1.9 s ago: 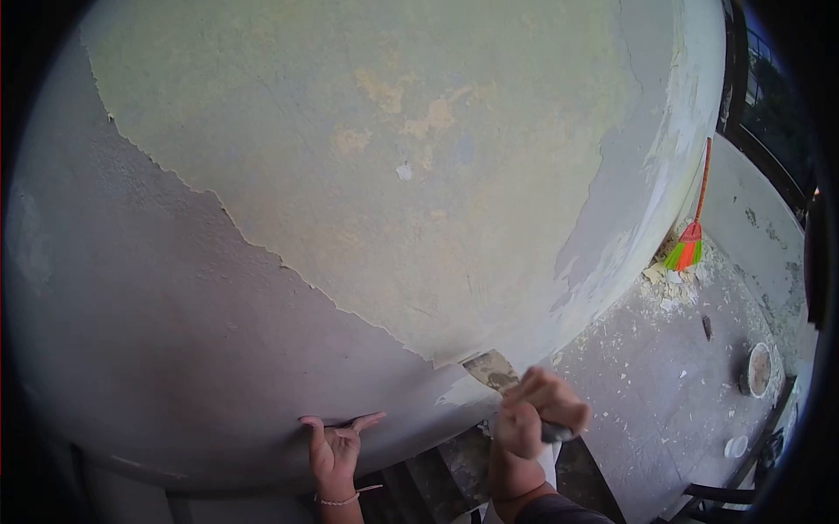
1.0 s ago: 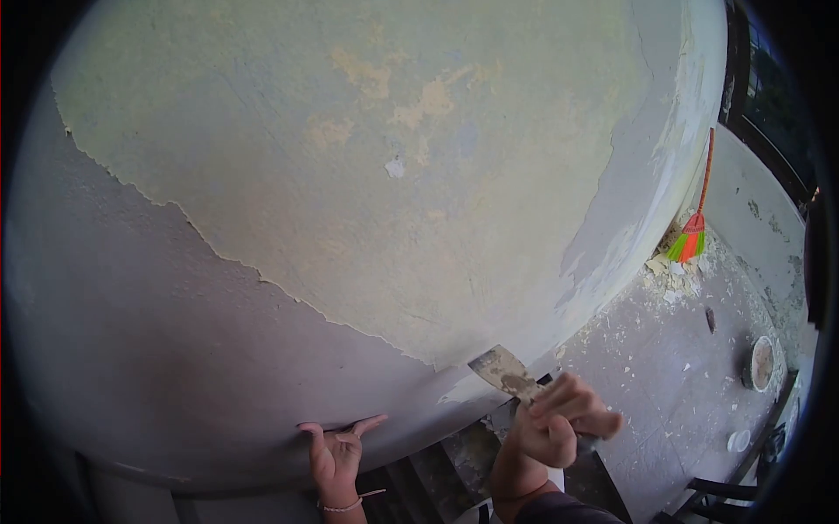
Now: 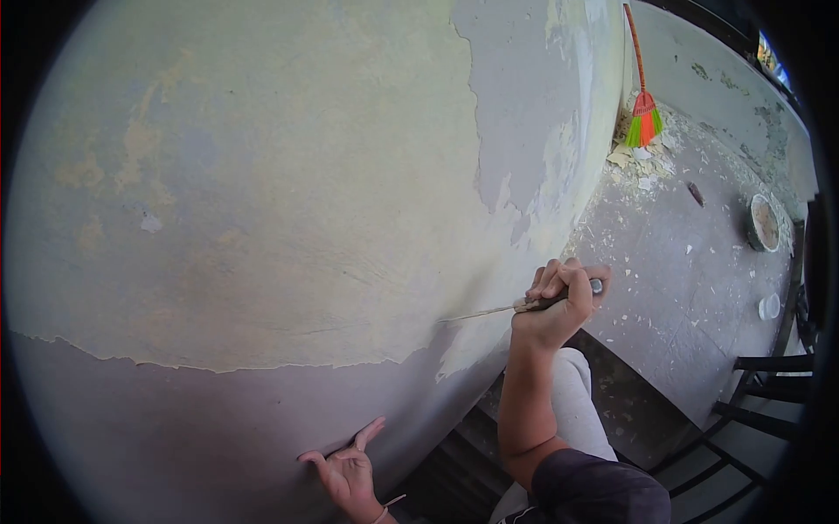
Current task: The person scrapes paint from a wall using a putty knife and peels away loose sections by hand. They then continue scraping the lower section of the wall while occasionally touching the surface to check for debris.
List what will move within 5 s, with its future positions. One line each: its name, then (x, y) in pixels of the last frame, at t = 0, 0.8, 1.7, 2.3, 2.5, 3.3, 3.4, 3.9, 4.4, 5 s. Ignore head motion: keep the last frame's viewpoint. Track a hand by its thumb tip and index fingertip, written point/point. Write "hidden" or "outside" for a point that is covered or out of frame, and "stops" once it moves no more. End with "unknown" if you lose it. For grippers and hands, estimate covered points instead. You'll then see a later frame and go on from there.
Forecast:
metal putty knife with dark handle: (524, 305) (521, 304) (516, 295) (501, 312) (532, 304) (527, 305) (540, 302) (509, 315) (509, 307) (519, 305)
right hand: (568, 265)/(579, 279) (579, 259)/(581, 278) (550, 242)/(564, 261) (531, 259)/(545, 277) (571, 266)/(581, 278) (570, 271)/(583, 282) (576, 270)/(587, 281) (546, 273)/(559, 279) (547, 267)/(560, 278) (561, 264)/(572, 277)

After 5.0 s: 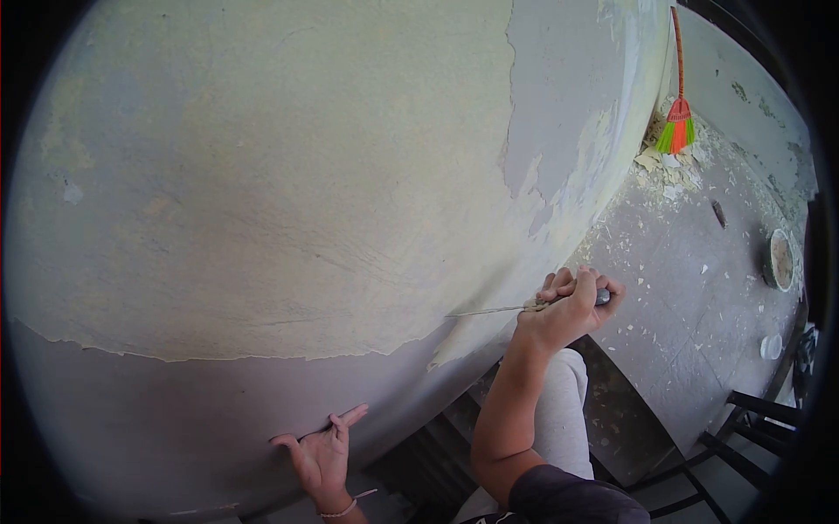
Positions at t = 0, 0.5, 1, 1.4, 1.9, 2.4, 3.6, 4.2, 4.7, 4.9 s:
metal putty knife with dark handle: (530, 308) (523, 314) (502, 375) (443, 381) (446, 405) (442, 378) (476, 392) (485, 399) (477, 378) (465, 376)
left hand: (268, 432)/(327, 400) (268, 429)/(320, 395) (268, 433)/(322, 397) (274, 429)/(320, 397) (279, 430)/(289, 419) (274, 434)/(335, 402) stops
right hand: (583, 268)/(593, 285) (575, 274)/(587, 295) (540, 355)/(559, 386) (480, 365)/(482, 390) (495, 387)/(507, 421) (489, 360)/(509, 389) (496, 360)/(526, 378) (512, 385)/(543, 408) (528, 385)/(546, 401) (496, 365)/(516, 385)

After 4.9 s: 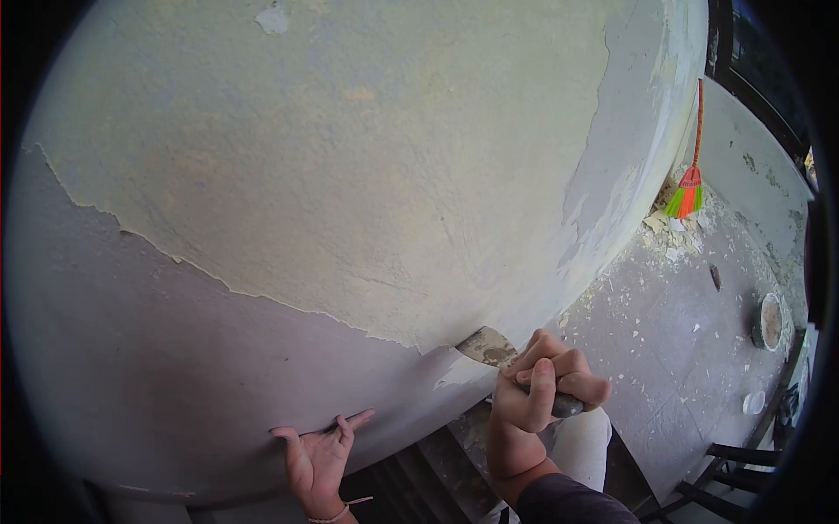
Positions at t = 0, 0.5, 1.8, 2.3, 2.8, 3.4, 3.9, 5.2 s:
metal putty knife with dark handle: (518, 368) (514, 370) (529, 390) (539, 383) (531, 380) (595, 451) (607, 467) (442, 372)
left hand: (266, 420)/(333, 403) (267, 421)/(330, 401) (270, 417)/(333, 397) (272, 419)/(331, 399) (271, 423)/(340, 411) (468, 374)/(475, 370) (452, 370)/(466, 365) (258, 437)/(280, 406)
right hand: (549, 358)/(564, 378) (529, 353)/(553, 374) (543, 364)/(567, 388) (564, 368)/(586, 391) (545, 367)/(565, 390) (619, 407)/(623, 408) (635, 447)/(637, 460) (494, 381)/(433, 357)

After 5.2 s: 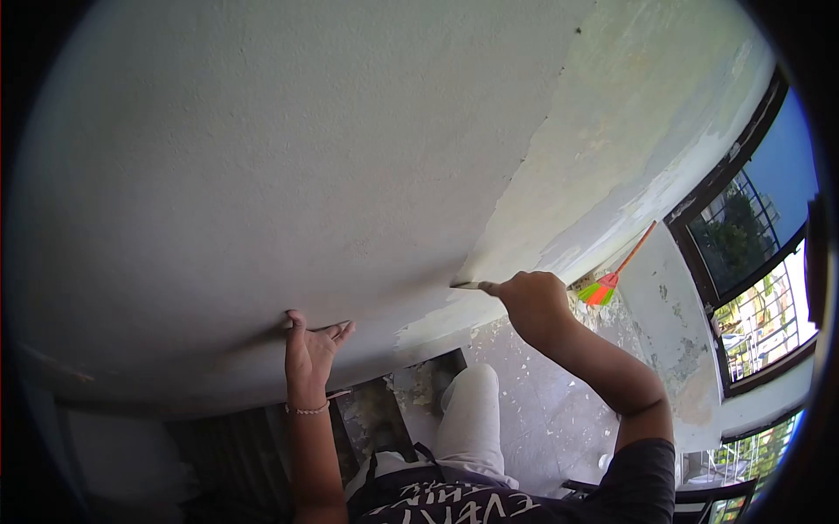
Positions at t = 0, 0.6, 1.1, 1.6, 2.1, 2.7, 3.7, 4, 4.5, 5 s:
metal putty knife with dark handle: (492, 288) (495, 296) (582, 343) (546, 314) (498, 292) (511, 296) (521, 303) (517, 308) (497, 308) (500, 300)
left hand: (289, 313)/(309, 294) (290, 311)/(304, 296) (282, 307)/(244, 316) (395, 329)/(401, 328) (409, 315)/(411, 311) stops
right hand: (522, 296)/(486, 280) (514, 315)/(499, 298) (619, 334)/(608, 323) (564, 314)/(554, 331) (504, 280)/(507, 303) (529, 294)/(525, 314) (536, 299)/(534, 319) (536, 304)/(534, 320) (505, 298)/(507, 315) (512, 289)/(513, 306)

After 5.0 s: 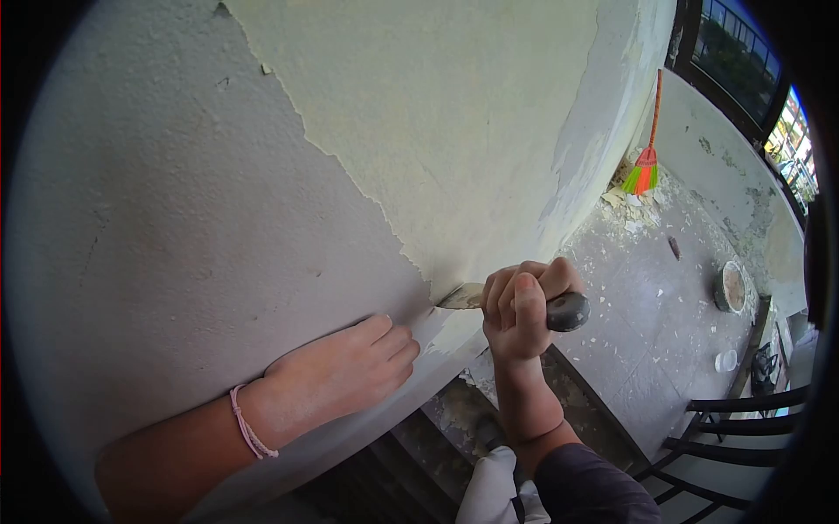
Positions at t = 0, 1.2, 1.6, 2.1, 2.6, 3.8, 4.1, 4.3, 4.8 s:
metal putty knife with dark handle: (505, 301) (515, 305) (532, 321) (520, 333) (514, 305) (522, 312) (498, 306) (536, 287) (557, 270)
left hand: (374, 366)/(371, 364) (370, 367)/(370, 364) (373, 367)/(374, 363) (368, 365)/(369, 361) (373, 362)/(376, 357) (372, 361)/(375, 358) (372, 361)/(379, 357) (372, 360)/(381, 355) (375, 358)/(395, 349)
right hand: (519, 271)/(534, 298) (551, 288)/(557, 319) (585, 323)/(574, 346) (554, 329)/(557, 350) (535, 286)/(543, 311) (548, 302)/(550, 326) (504, 281)/(515, 310) (569, 258)/(569, 285) (587, 237)/(589, 260)

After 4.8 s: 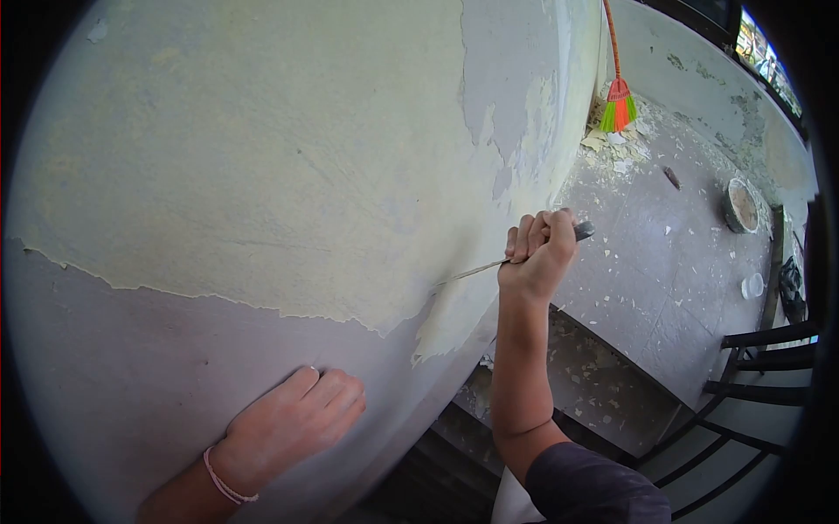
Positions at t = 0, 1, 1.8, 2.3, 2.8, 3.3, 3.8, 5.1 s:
metal putty knife with dark handle: (516, 258) (469, 293) (500, 279) (494, 273) (518, 265) (504, 282) (493, 291) (482, 298)
left hand: (326, 402)/(343, 389) (331, 399)/(352, 381) (338, 391)/(352, 376) (337, 390)/(349, 376) (337, 391)/(348, 377) stops
right hand: (545, 210)/(553, 238) (507, 243)/(510, 260) (534, 240)/(537, 265) (529, 233)/(529, 251) (532, 229)/(538, 242) (532, 238)/(542, 255) (529, 244)/(533, 251) (543, 252)/(542, 273)

